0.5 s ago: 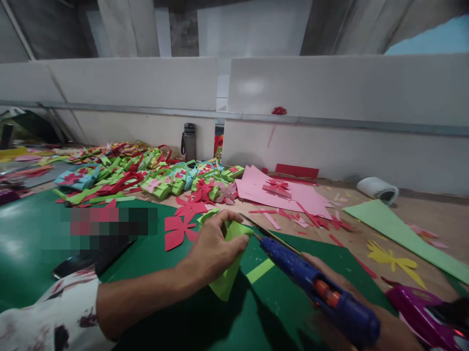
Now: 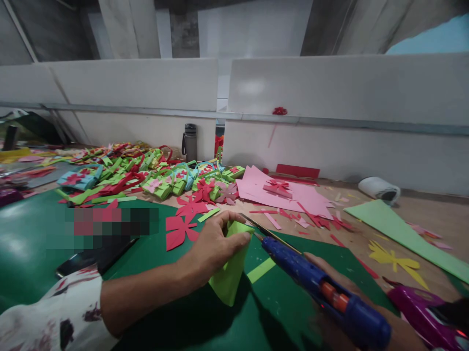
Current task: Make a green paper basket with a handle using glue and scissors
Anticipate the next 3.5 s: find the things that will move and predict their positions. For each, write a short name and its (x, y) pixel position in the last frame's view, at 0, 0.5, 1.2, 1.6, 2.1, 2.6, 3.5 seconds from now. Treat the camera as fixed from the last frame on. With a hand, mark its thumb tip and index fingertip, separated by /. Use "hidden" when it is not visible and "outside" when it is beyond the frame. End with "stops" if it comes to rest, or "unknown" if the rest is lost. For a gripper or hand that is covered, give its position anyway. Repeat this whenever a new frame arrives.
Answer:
green paper basket: (229, 264) (231, 267) (244, 287) (248, 289) (254, 298) (255, 292) (254, 293)
blue hot glue gun: hidden (346, 265) (393, 319) stops
left hand: (252, 237)/(246, 225) (257, 241)/(248, 226) (270, 281)/(263, 233) (273, 284)/(273, 240) (276, 290)/(290, 246) (269, 269)/(279, 236) (272, 263)/(280, 243)

